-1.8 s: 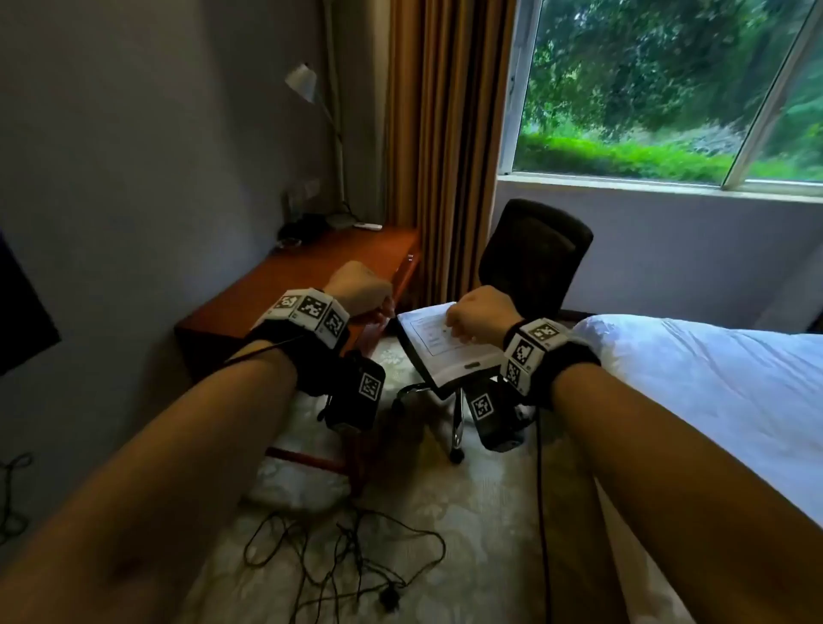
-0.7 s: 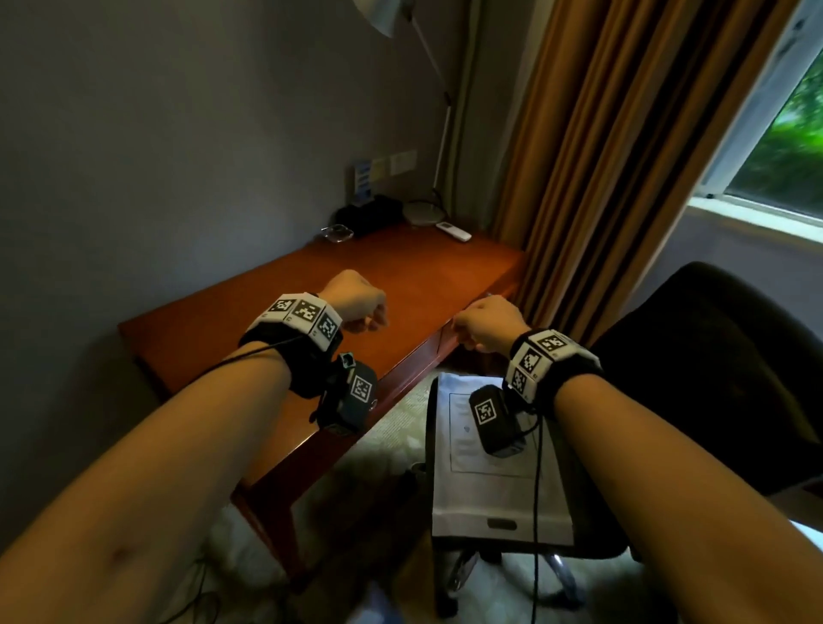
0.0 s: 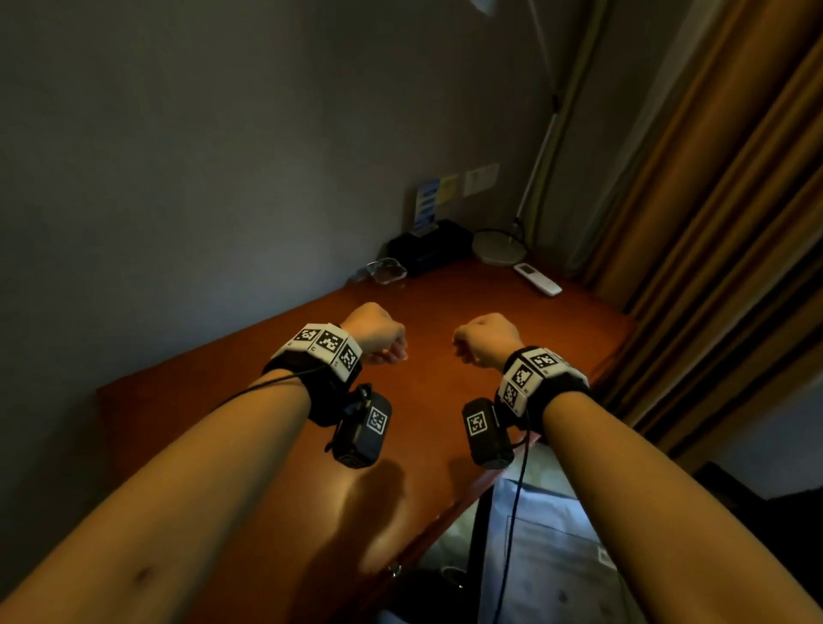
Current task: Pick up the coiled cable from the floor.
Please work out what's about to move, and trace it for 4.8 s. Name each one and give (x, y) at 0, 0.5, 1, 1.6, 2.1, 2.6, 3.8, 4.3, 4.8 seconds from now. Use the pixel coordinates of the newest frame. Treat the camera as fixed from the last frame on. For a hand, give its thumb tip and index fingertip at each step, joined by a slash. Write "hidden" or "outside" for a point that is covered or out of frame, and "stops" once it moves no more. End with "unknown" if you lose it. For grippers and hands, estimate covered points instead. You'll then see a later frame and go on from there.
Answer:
left hand: (400, 335)/(402, 348) (310, 291)/(316, 296) (226, 381)/(238, 381) (32, 608)/(53, 596) outside outside outside outside outside
right hand: (459, 330)/(455, 343) (346, 292)/(347, 300) (257, 379)/(263, 385) (74, 570)/(81, 576) outside outside outside outside outside

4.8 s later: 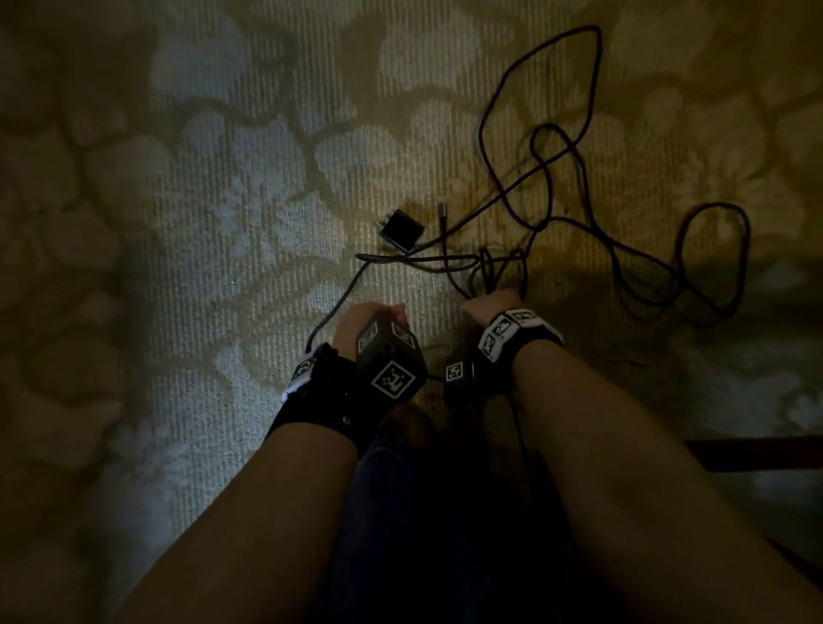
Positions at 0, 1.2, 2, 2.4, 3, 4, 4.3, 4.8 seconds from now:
long black cable: (540, 212) (474, 186) hidden hidden hidden hidden hidden hidden
black charger head: (401, 230) (411, 219) (354, 217) hidden hidden hidden hidden hidden
left hand: (390, 311)/(398, 310) (346, 300)/(346, 300) (289, 189)/(370, 206) unknown
right hand: (469, 302)/(488, 301) (394, 277)/(391, 217) (309, 212)/(314, 205) unknown

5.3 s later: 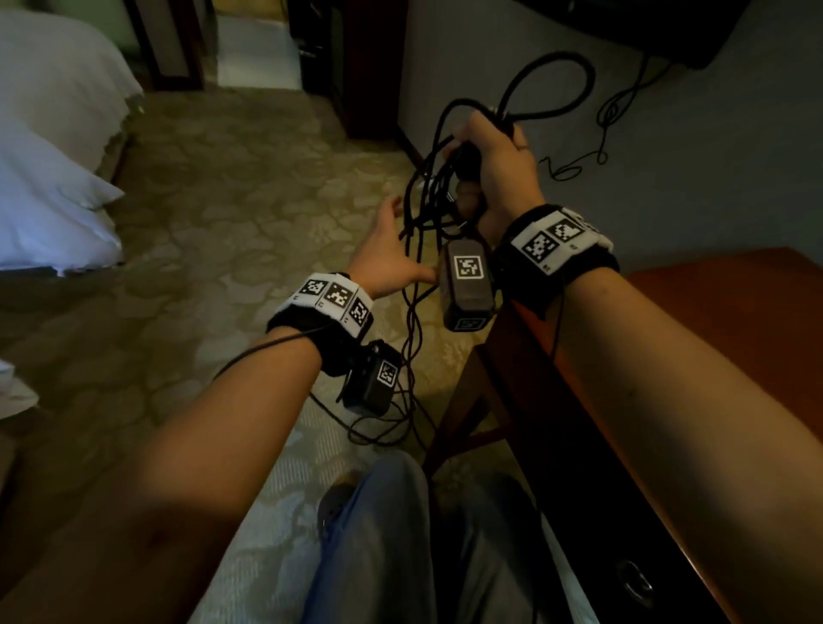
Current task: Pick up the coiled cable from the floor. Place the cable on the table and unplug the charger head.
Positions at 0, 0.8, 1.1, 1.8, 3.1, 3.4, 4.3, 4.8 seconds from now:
long black cable: (431, 212) (528, 157) (682, 136) outside outside outside outside outside
black charger head: (468, 160) (657, 205) (689, 230) outside hidden hidden outside outside
left hand: (446, 273)/(397, 204) (430, 188)/(432, 197) outside outside outside outside outside outside
right hand: (458, 132)/(470, 134) (661, 168)/(672, 172) (651, 194)/(660, 212) outside unknown

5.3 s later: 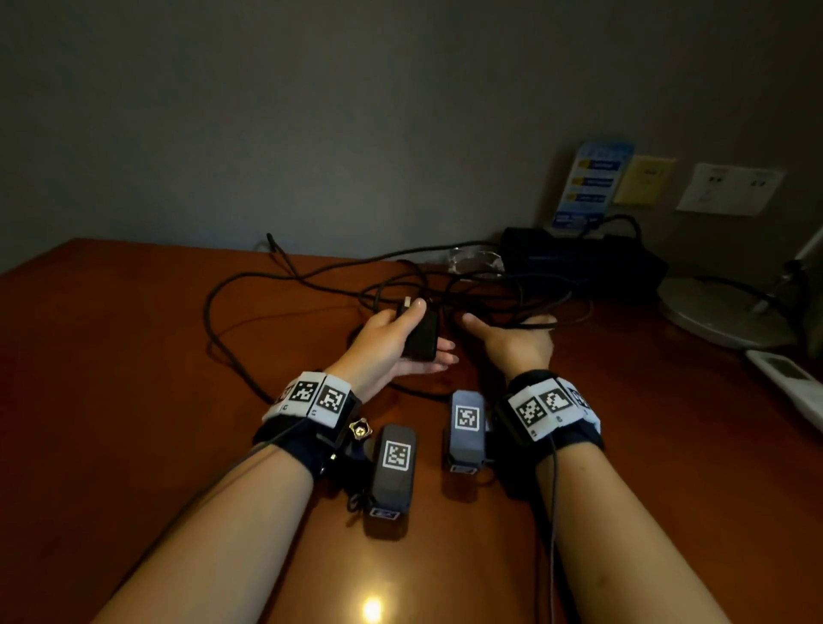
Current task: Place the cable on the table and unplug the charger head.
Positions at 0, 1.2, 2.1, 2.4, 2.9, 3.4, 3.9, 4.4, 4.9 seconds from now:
long black cable: (424, 283) (397, 282) (395, 275) stops
black charger head: (419, 332) (409, 363) (393, 339) (402, 329) (394, 323) (399, 324) (396, 328) stops
left hand: (425, 298)/(432, 322) (435, 329)/(448, 341) (421, 324)/(405, 313) (423, 339)/(412, 308) (402, 302)/(384, 306) (396, 297)/(399, 312) (402, 298)/(389, 317) (398, 296)/(406, 316) (398, 298)/(401, 320)
right hand: (463, 314)/(526, 315) (453, 275)/(444, 303) (428, 318)/(438, 334) (446, 308)/(455, 314) (433, 310)/(444, 315) (432, 311)/(438, 314) (426, 317)/(438, 319) (431, 309)/(443, 310) (426, 316)/(436, 317)

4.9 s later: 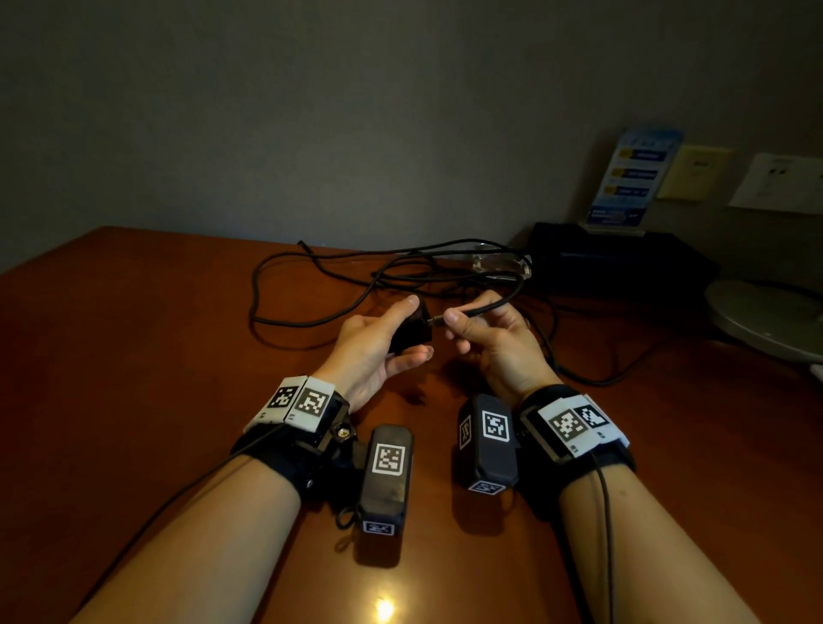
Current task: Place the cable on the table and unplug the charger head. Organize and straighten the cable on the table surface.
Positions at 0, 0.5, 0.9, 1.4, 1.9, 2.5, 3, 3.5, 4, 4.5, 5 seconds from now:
long black cable: (414, 270) (413, 271) (418, 273) (415, 272) (418, 283) (416, 283) (422, 288) (423, 288) (415, 306) (431, 308) (413, 303)
black charger head: (410, 327) (410, 328) (411, 329) (317, 282) (336, 293) (290, 292) (225, 286) (147, 280) stops
left hand: (417, 296)/(420, 320) (418, 297)/(419, 317) (419, 298)/(427, 318) (316, 262)/(310, 271) (337, 270)/(327, 279) (296, 270)/(280, 285) (325, 278)/(308, 266) (374, 323)/(359, 347) (261, 312)/(261, 318) (435, 316)/(440, 319) (345, 284)/(338, 303)
right hand: (446, 317)/(457, 318) (439, 317)/(452, 320) (433, 318)/(450, 321) (512, 282)/(509, 289) (465, 323)/(439, 312) (421, 359)/(410, 352) (381, 368)/(390, 362) (361, 333)/(384, 342) (428, 326)/(434, 343) (418, 326)/(407, 315) (441, 314)/(437, 315)

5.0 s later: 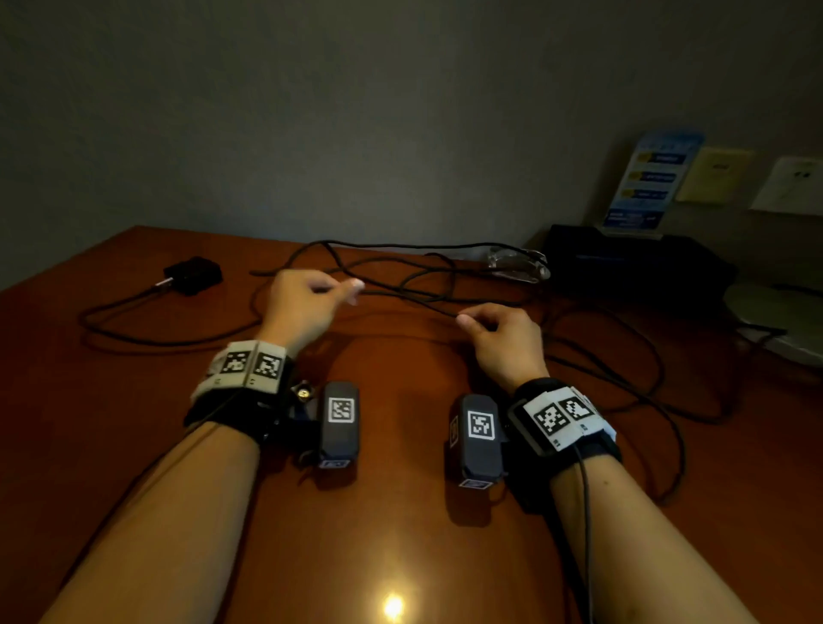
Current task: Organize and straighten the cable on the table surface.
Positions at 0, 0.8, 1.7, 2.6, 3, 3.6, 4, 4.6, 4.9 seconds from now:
long black cable: (431, 302) (444, 304) (441, 303) (426, 307) (442, 308) (422, 290) (436, 295) (441, 324) (422, 289)
left hand: (366, 283)/(359, 301) (435, 316)/(442, 305) (450, 348)/(439, 331) (301, 288)/(319, 270) (443, 309)/(446, 332) (322, 272)/(310, 304) (405, 260)/(417, 275) (432, 306)/(389, 321) (296, 264)/(289, 262)
right hand: (458, 313)/(453, 314) (428, 326)/(431, 324) (430, 326)/(438, 314) (457, 310)/(450, 316) (436, 319)/(435, 321) (457, 290)/(458, 295) (445, 297)/(443, 303) (431, 326)/(442, 334) (483, 297)/(497, 326)

